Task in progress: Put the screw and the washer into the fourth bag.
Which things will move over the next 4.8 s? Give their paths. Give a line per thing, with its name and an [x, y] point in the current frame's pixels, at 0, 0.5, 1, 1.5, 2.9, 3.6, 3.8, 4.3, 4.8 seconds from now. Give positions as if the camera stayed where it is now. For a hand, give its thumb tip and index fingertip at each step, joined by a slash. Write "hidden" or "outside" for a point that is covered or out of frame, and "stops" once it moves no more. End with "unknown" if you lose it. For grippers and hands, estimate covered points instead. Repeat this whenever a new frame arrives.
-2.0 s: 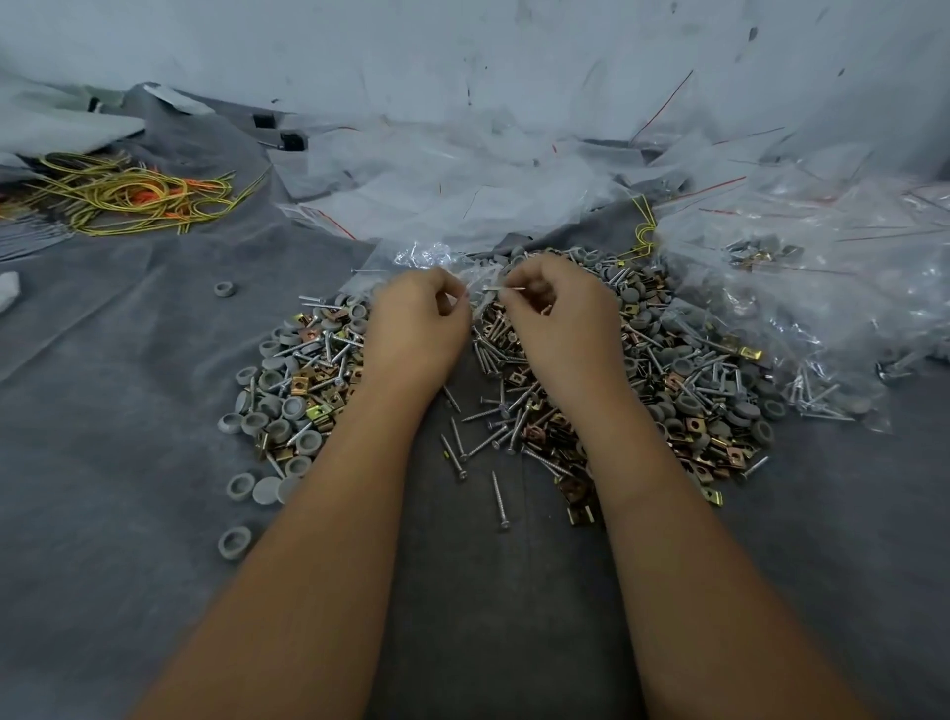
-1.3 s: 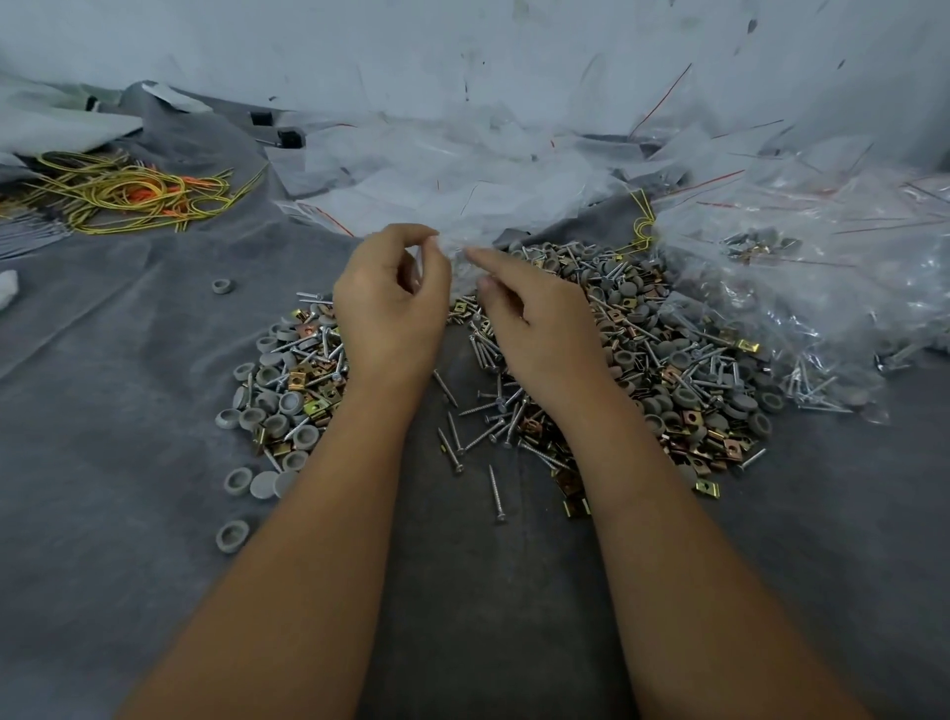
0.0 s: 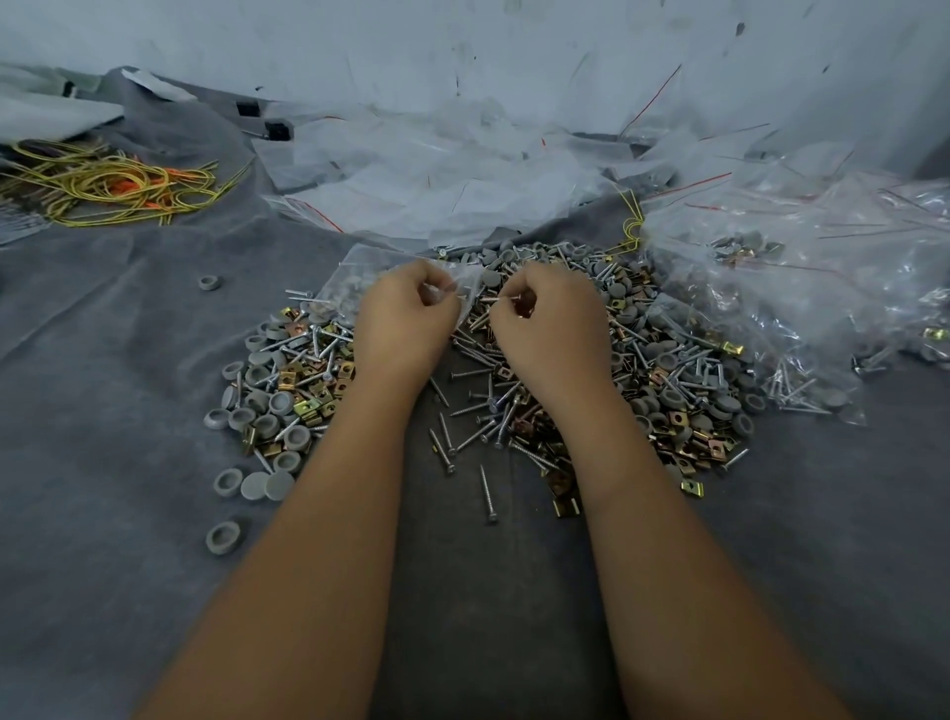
small clear zip bag: [392, 276] [411, 268] [428, 262] [449, 276] [387, 282] stops
silver screw: hidden hidden hidden hidden hidden [461, 347] [464, 322] [479, 313] hidden
left hand: [448, 296]/[455, 289] [457, 292]/[480, 290] [455, 278]/[473, 280] [443, 270]/[453, 284] [431, 267]/[437, 273] [441, 278]/[449, 282] [438, 275]/[448, 278] [457, 280]/[464, 283] [435, 270]/[445, 273]
right hand: [500, 297]/[496, 302] [486, 309]/[481, 299] [471, 292]/[475, 293] [473, 292]/[471, 296] [496, 313]/[484, 315] [471, 343]/[467, 335] [481, 310]/[475, 313] [489, 306]/[492, 301] [504, 311]/[480, 318]

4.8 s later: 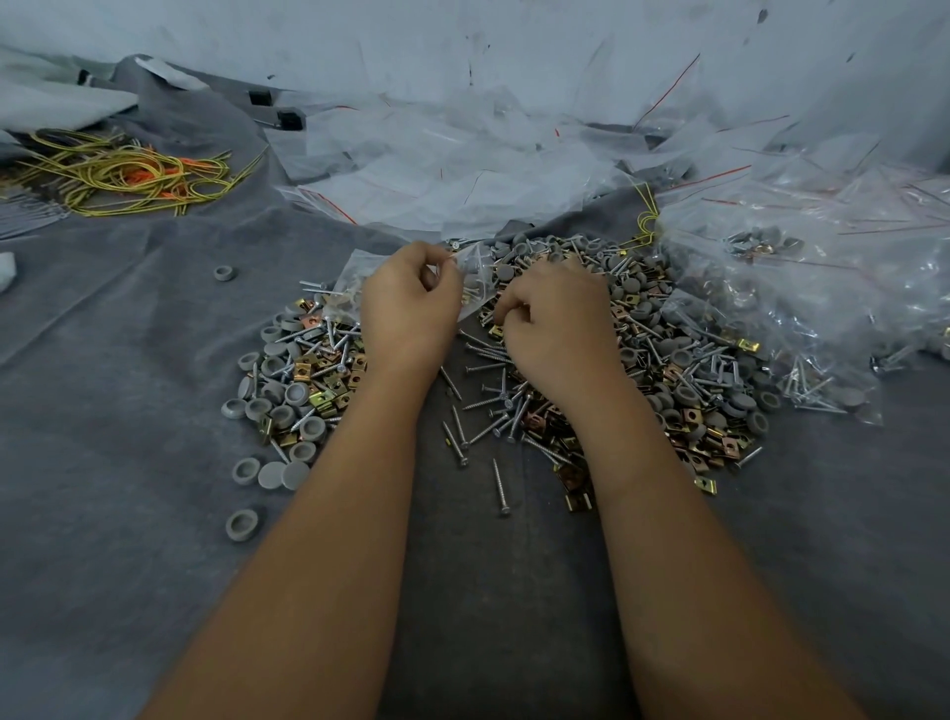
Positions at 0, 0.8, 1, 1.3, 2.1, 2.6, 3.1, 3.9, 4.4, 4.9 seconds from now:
silver screw: hidden [472, 342] [489, 311] [509, 281] hidden hidden hidden hidden hidden hidden
silver screw: hidden hidden hidden hidden [479, 346] [485, 325] [491, 302] hidden hidden hidden
left hand: [449, 263]/[459, 265] [448, 262]/[458, 268] [448, 262]/[456, 268] [468, 272]/[474, 276] [441, 261]/[454, 263] [438, 259]/[451, 262] [446, 261]/[456, 263] [441, 254]/[452, 262] [427, 254]/[441, 259] [431, 255]/[444, 262]
right hand: [518, 305]/[493, 311] [479, 319]/[476, 317] [487, 307]/[480, 305] [507, 277]/[501, 267] [515, 316]/[483, 318] [462, 345]/[463, 335] [495, 299]/[481, 304] [527, 280]/[500, 248] [500, 346]/[492, 339] [474, 342]/[477, 336]

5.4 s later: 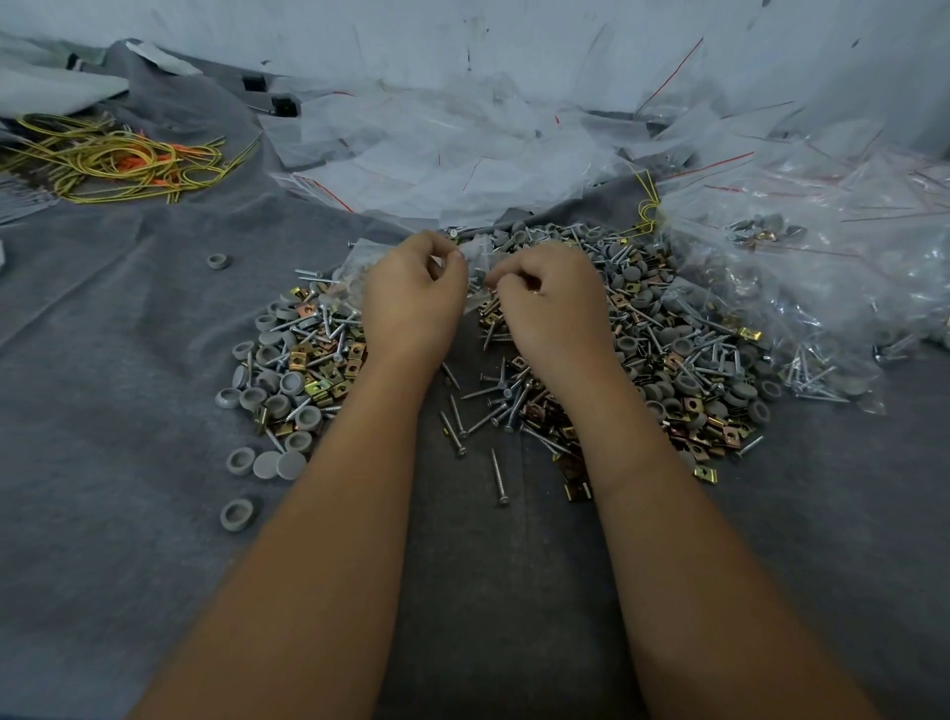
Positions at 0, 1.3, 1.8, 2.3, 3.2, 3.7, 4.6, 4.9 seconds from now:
small clear zip bag: [416, 264] [421, 263] [421, 264] [420, 263] [383, 240] [397, 255] [391, 239] [376, 237]
left hand: [452, 252]/[463, 258] [441, 249]/[456, 256] [452, 251]/[464, 261] [444, 247]/[458, 251] [378, 218]/[393, 222] [410, 231]/[423, 233] [386, 228]/[403, 229] [365, 219]/[379, 224]
right hand: [507, 276]/[482, 278] [483, 323]/[470, 315] [521, 244]/[513, 246] [519, 258]/[499, 245] [448, 332]/[437, 309] [458, 331]/[448, 320] [515, 262]/[493, 246] [431, 329]/[416, 287]

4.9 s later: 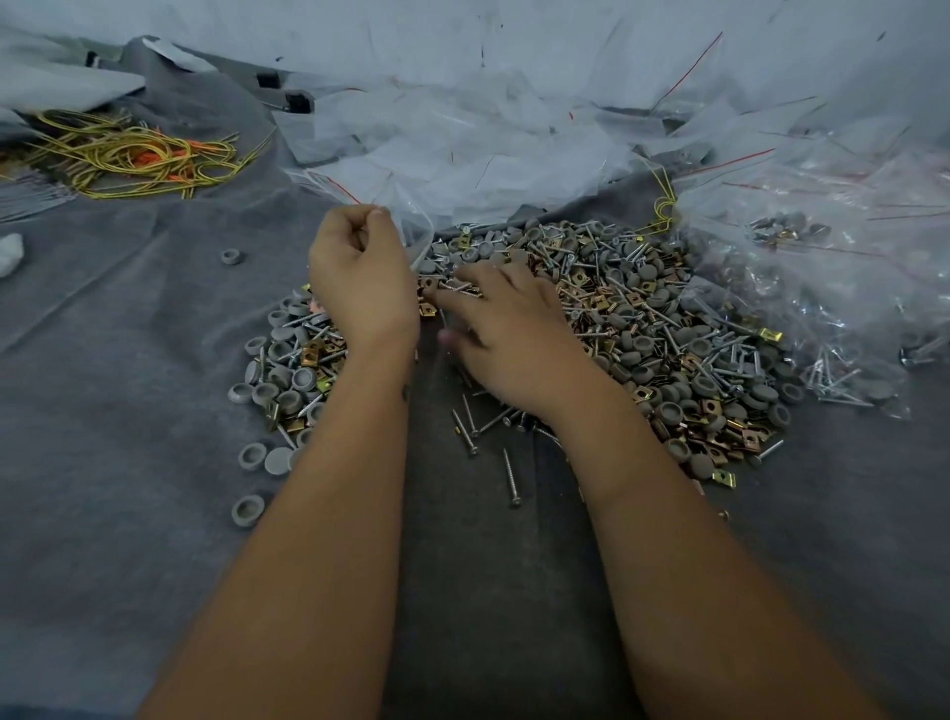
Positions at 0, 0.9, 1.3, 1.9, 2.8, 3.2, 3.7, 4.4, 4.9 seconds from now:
small clear zip bag: [389, 233] [401, 233] [405, 235] [407, 241] [418, 248] [419, 251] [419, 267] [429, 269] [432, 265]
square brass washer clip: hidden hidden hidden hidden hidden [488, 291] [507, 253] hidden hidden
left hand: [379, 215]/[393, 220] [396, 217]/[410, 220] [400, 221]/[414, 221] [408, 222]/[422, 223] [431, 230]/[443, 234] [433, 227]/[444, 230] [494, 252]/[506, 252] [483, 261]/[497, 238] [464, 247]/[491, 239]
right hand: [444, 326]/[428, 284] [497, 308]/[479, 299] [477, 310]/[464, 303] [485, 291]/[474, 286] [479, 315]/[492, 285] [491, 285]/[487, 277] [513, 252]/[502, 249] [533, 242]/[523, 238] [483, 285]/[475, 286]

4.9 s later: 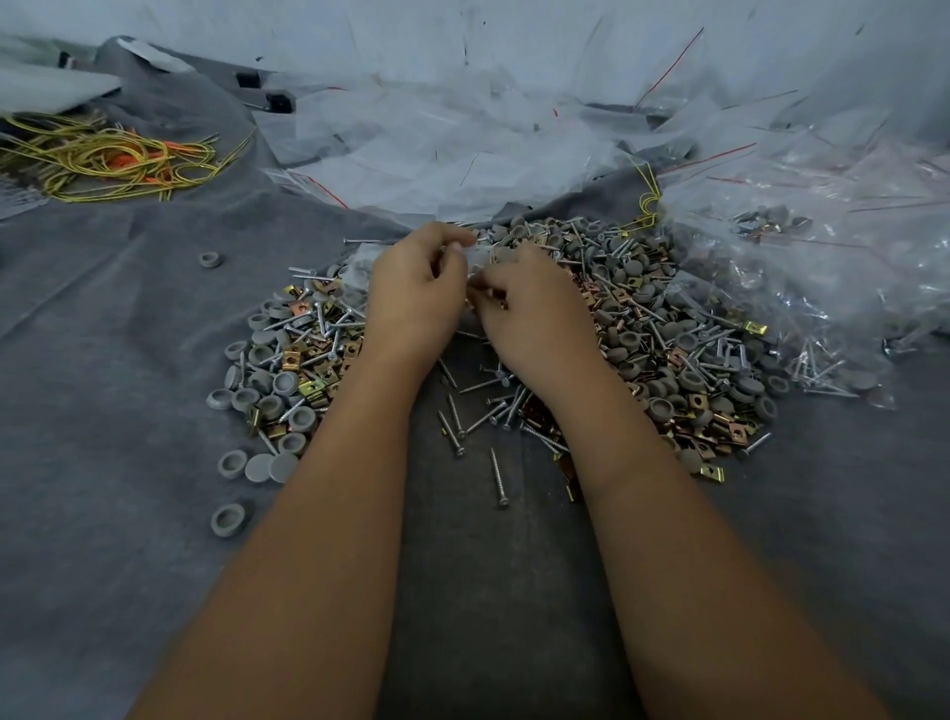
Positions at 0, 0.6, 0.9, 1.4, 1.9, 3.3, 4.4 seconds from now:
square brass washer clip: hidden hidden [574, 288] [528, 247] [475, 279] hidden hidden
left hand: [448, 246]/[474, 237] [416, 232]/[441, 221] [441, 244]/[469, 234] [441, 236]/[453, 218] [440, 238]/[463, 232] [438, 239]/[464, 232] [486, 248]/[504, 240]
right hand: [467, 283]/[460, 284] [611, 284]/[601, 269] [586, 285]/[569, 278] [535, 251]/[528, 237] [469, 282]/[464, 272] [627, 272]/[591, 247] [503, 263]/[506, 248]

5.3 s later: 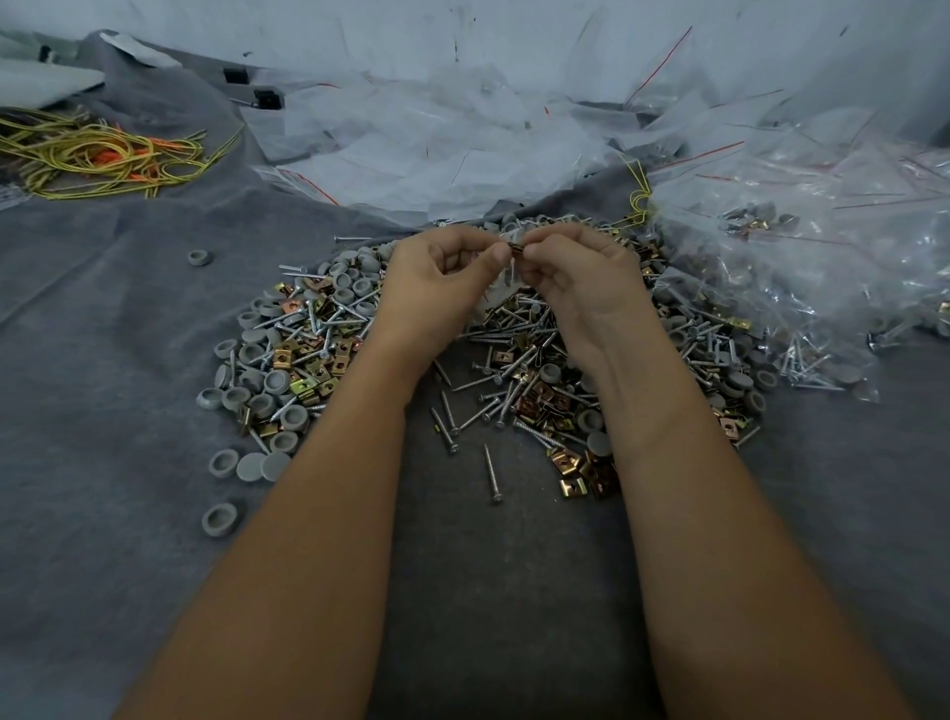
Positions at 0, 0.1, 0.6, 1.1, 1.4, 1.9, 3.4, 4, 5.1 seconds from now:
small clear zip bag: [478, 282] [477, 282] [469, 270] [475, 264] [477, 269] [402, 261] [399, 255] [406, 260] [410, 252]
left hand: [501, 248]/[508, 248] [500, 247]/[507, 248] [463, 243]/[467, 218] [461, 230]/[472, 221] [456, 244]/[465, 258] [439, 218]/[440, 229] [451, 239]/[463, 251] [445, 252]/[456, 273] [445, 231]/[458, 245]
right hand: [519, 259]/[524, 248] [520, 257]/[525, 245] [509, 259]/[517, 243] [520, 279]/[481, 242] [531, 274]/[510, 280] [532, 280]/[498, 245] [467, 256]/[459, 242] [539, 368]/[538, 350] [526, 214]/[520, 192]

